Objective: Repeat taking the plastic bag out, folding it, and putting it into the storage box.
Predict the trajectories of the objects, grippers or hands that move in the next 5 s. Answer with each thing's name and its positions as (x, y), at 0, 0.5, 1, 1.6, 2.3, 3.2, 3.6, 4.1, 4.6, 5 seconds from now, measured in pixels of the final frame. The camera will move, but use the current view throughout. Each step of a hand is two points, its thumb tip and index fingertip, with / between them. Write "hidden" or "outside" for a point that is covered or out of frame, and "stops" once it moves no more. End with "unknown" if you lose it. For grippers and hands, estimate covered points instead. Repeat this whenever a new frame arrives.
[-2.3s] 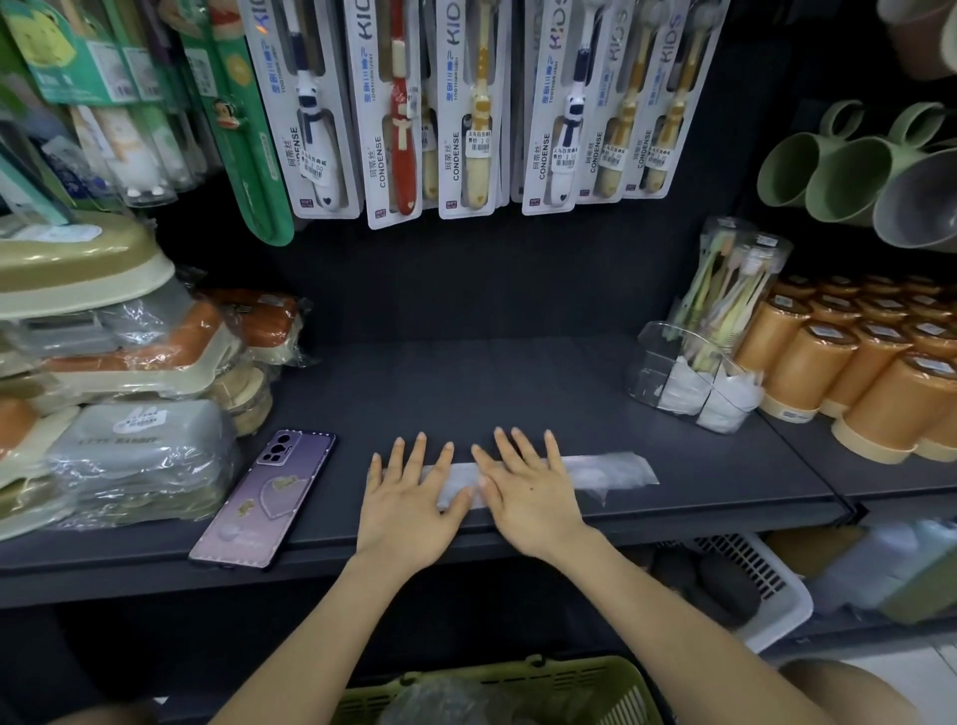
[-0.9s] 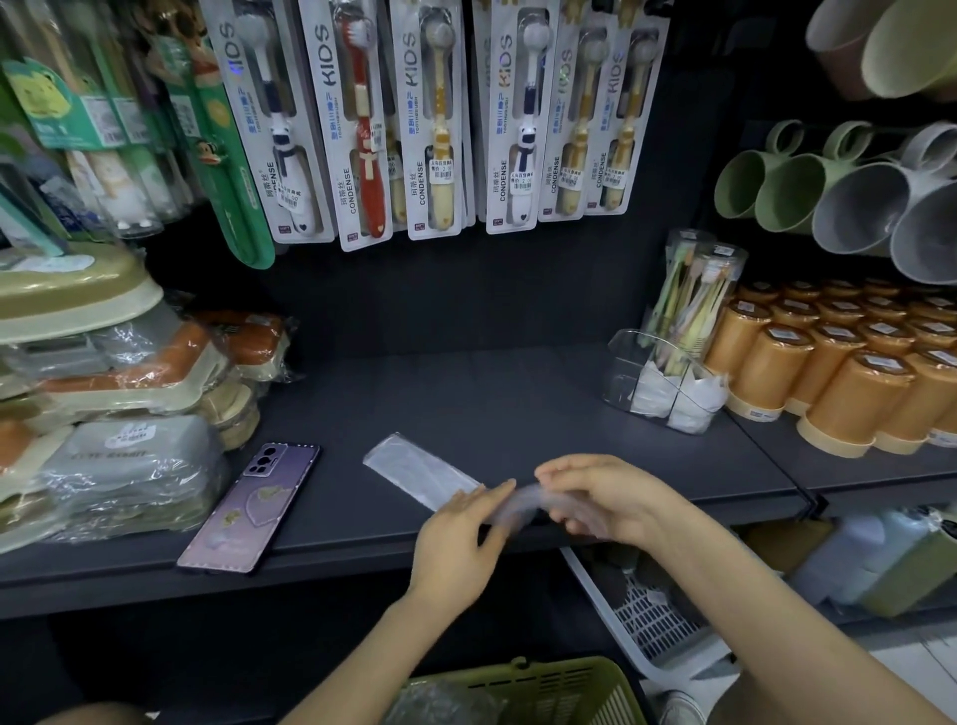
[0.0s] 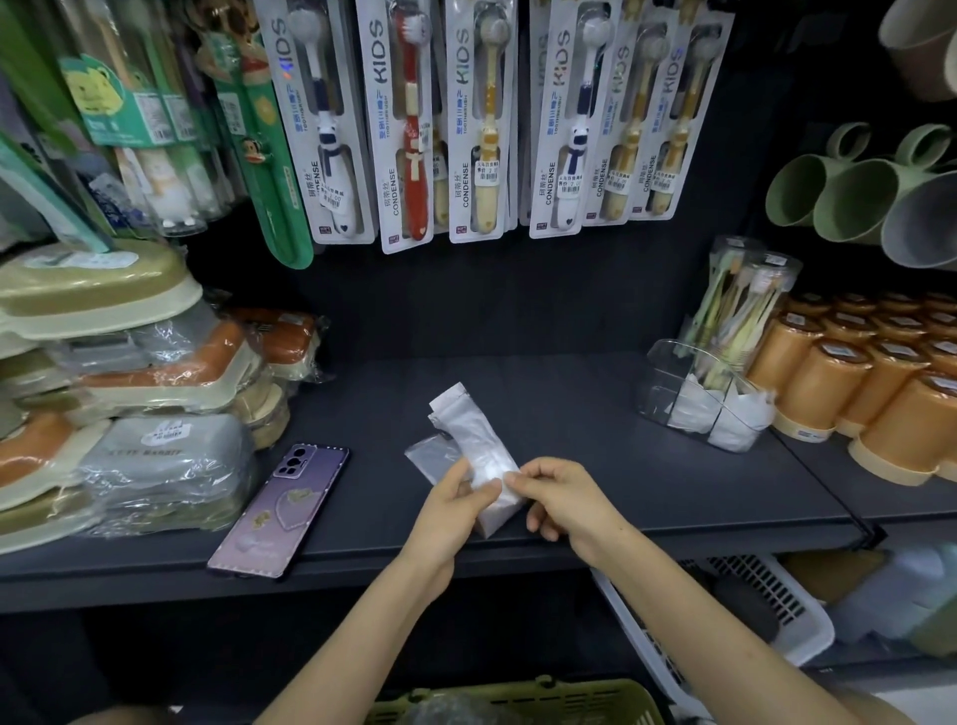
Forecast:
folded translucent plastic bag: (476, 456) (482, 496) (494, 506) (481, 486) (492, 493) (484, 489) (479, 507) (499, 489) (501, 505) (508, 520)
left hand: (498, 481)/(502, 465) (452, 440)/(435, 427) (490, 469)/(495, 448) (485, 476)/(469, 443) (494, 489)/(502, 448) (459, 468)/(453, 441) (467, 501)/(482, 493) (489, 492)/(496, 474) (465, 464)/(493, 476) (506, 513)/(503, 474)
right hand: (505, 476)/(511, 490) (514, 504)/(525, 516) (521, 504)/(537, 507) (511, 485)/(509, 475) (517, 495)/(514, 452) (532, 491)/(531, 503) (534, 451)/(535, 443) (510, 486)/(503, 477) (522, 486)/(508, 474) (541, 480)/(526, 456)

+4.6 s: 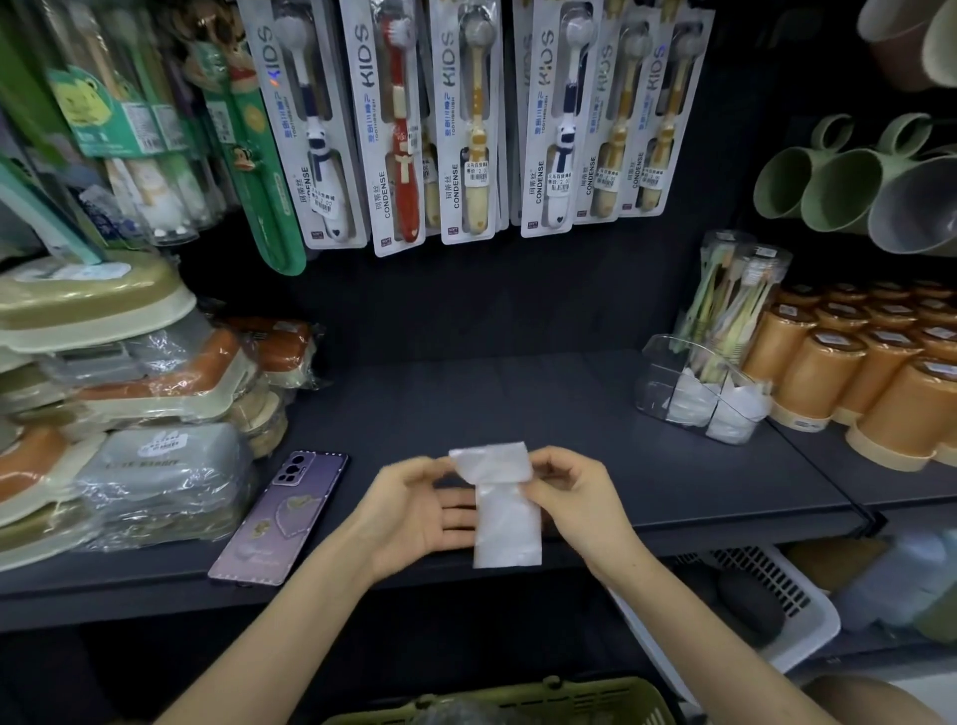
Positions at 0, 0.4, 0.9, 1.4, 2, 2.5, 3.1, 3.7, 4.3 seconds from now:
folded translucent plastic bag: (502, 504) (510, 519) (596, 443) (728, 413) (754, 394) (711, 408) (711, 406) (704, 410) (704, 424)
clear plastic storage box: (700, 389) (700, 389) (700, 389) (700, 389) (710, 389) (705, 399) (706, 397) (707, 399) (711, 417)
left hand: (464, 465)/(493, 476) (508, 512)/(503, 473) (575, 460)/(573, 458) (686, 408)/(669, 389) (682, 392)/(647, 349) (684, 438)/(643, 364) (688, 438)/(651, 366) (685, 450)/(647, 344) (687, 463)/(660, 364)
right hand: (522, 484)/(508, 473) (541, 478)/(526, 454) (618, 414)/(611, 417) (755, 420)/(766, 445) (774, 393)/(777, 403) (747, 405)/(745, 408) (709, 410)/(708, 409) (688, 449)/(700, 415) (686, 448)/(702, 414)

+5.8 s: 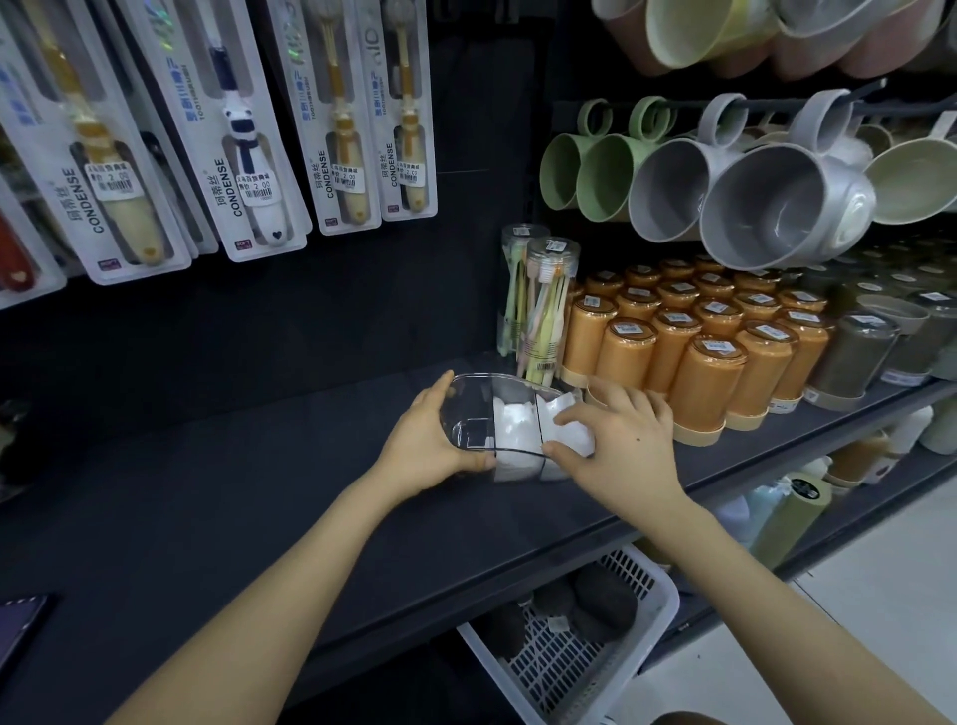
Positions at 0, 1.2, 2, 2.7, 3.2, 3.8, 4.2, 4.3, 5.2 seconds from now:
left hand: (491, 465)/(451, 374) outside/(133, 720) outside/(166, 681) outside/(82, 671) outside outside outside outside (170, 554)/(173, 561)
right hand: (544, 446)/(559, 430) outside (230, 711)/outside (301, 574)/(306, 508) (79, 709)/(93, 700) (112, 664)/(143, 632) (111, 674)/(113, 675) (151, 632)/(145, 644) (177, 528)/(152, 529)

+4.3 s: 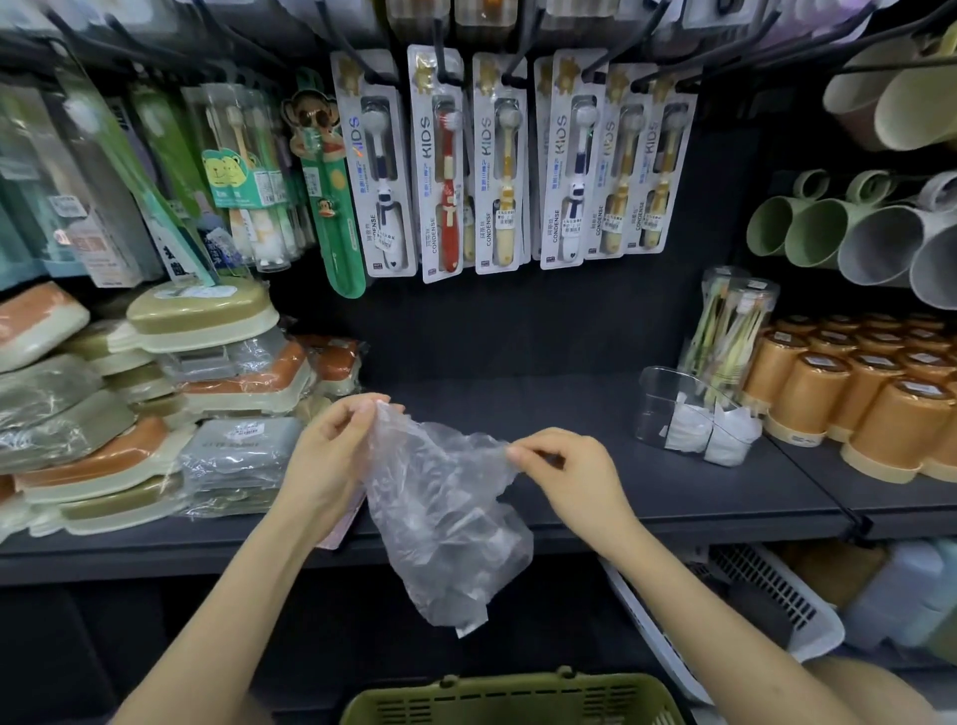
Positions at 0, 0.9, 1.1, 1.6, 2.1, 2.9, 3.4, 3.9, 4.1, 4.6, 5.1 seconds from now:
translucent plastic bag with handles: (446, 516) (508, 520) (497, 493) (457, 481) (451, 490) (484, 461) (495, 453) (502, 454) (510, 451) (517, 461) (496, 467)
left hand: (376, 400)/(393, 406) (521, 413)/(519, 419) (482, 395)/(480, 400) (404, 390)/(407, 395) (371, 378)/(376, 379) (427, 376)/(426, 389) (428, 465)/(418, 473) (410, 466)/(414, 450) (398, 466)/(403, 453) (406, 485)/(411, 471) (414, 484)/(411, 468)
right hand: (508, 450)/(502, 457) (542, 393)/(535, 389) (576, 434)/(580, 404) (553, 460)/(553, 469) (598, 459)/(613, 475) (545, 456)/(548, 431) (554, 461)/(569, 479) (601, 488)/(605, 499) (614, 480)/(612, 468) (641, 496)/(647, 483) (513, 429)/(510, 415)

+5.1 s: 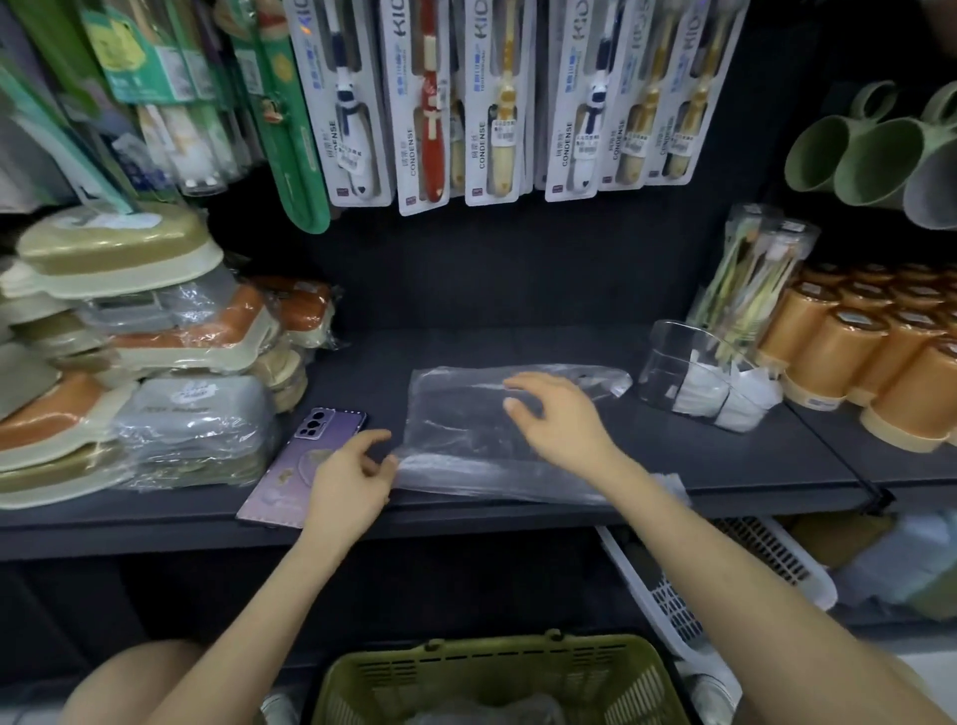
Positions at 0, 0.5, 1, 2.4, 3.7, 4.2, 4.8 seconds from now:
translucent plastic bag with handles: (486, 433) (498, 431) (487, 434) (497, 456) (496, 437) (492, 444) (498, 454)
left hand: (394, 453)/(390, 434) (397, 475)/(399, 464) (426, 468)/(423, 426) (450, 396)/(425, 370) (443, 453)/(444, 409) (443, 439)/(445, 412) (390, 421)/(411, 434)
right hand: (507, 394)/(504, 375) (406, 407)/(412, 385) (498, 457)/(503, 441) (568, 381)/(577, 391) (469, 458)/(468, 417) (505, 539)/(512, 500) (526, 433)/(539, 454)

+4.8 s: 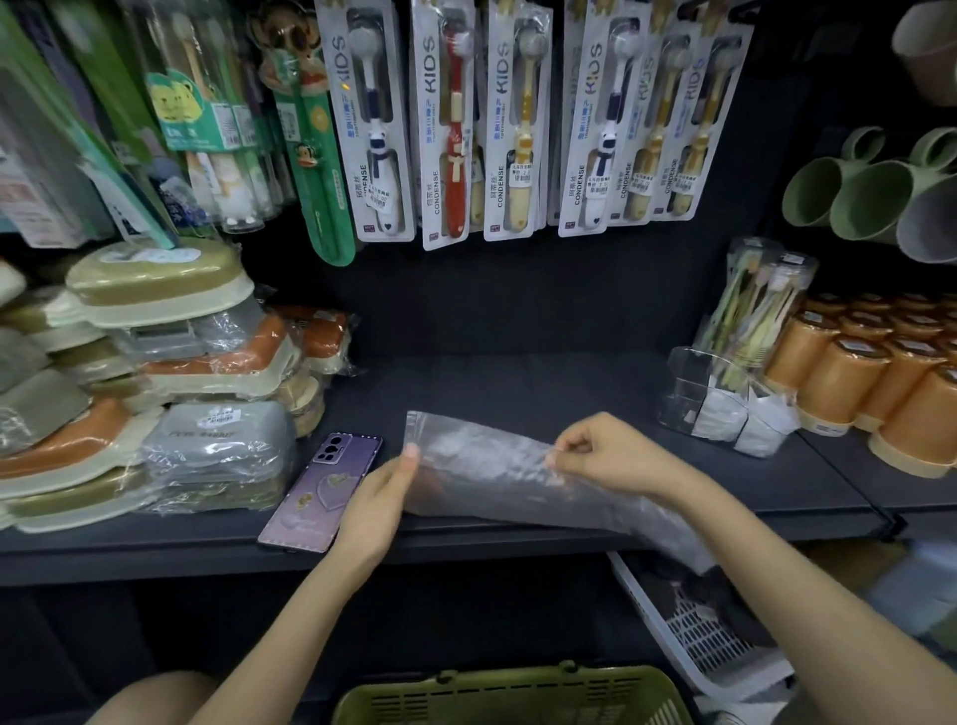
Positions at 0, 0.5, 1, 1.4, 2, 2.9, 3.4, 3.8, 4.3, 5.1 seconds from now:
translucent plastic bag with handles: (516, 478) (506, 474) (520, 475) (520, 477) (503, 476) (521, 479) (528, 477) (532, 488) (528, 484) (538, 486)
left hand: (409, 445)/(429, 459) (427, 459)/(400, 425) (452, 446)/(457, 445) (476, 481)/(462, 434) (473, 478)/(460, 439) (471, 478)/(459, 439) (470, 493)/(465, 494) (447, 486)/(434, 510) (422, 472)/(424, 473) (498, 487)/(483, 442)
right hand: (543, 457)/(557, 479) (517, 448)/(524, 450) (516, 452)/(520, 455) (515, 450)/(520, 452) (511, 476)/(501, 449) (552, 482)/(552, 469) (561, 498)/(561, 505) (578, 472)/(582, 496) (563, 467)/(573, 480) (570, 468)/(569, 468)

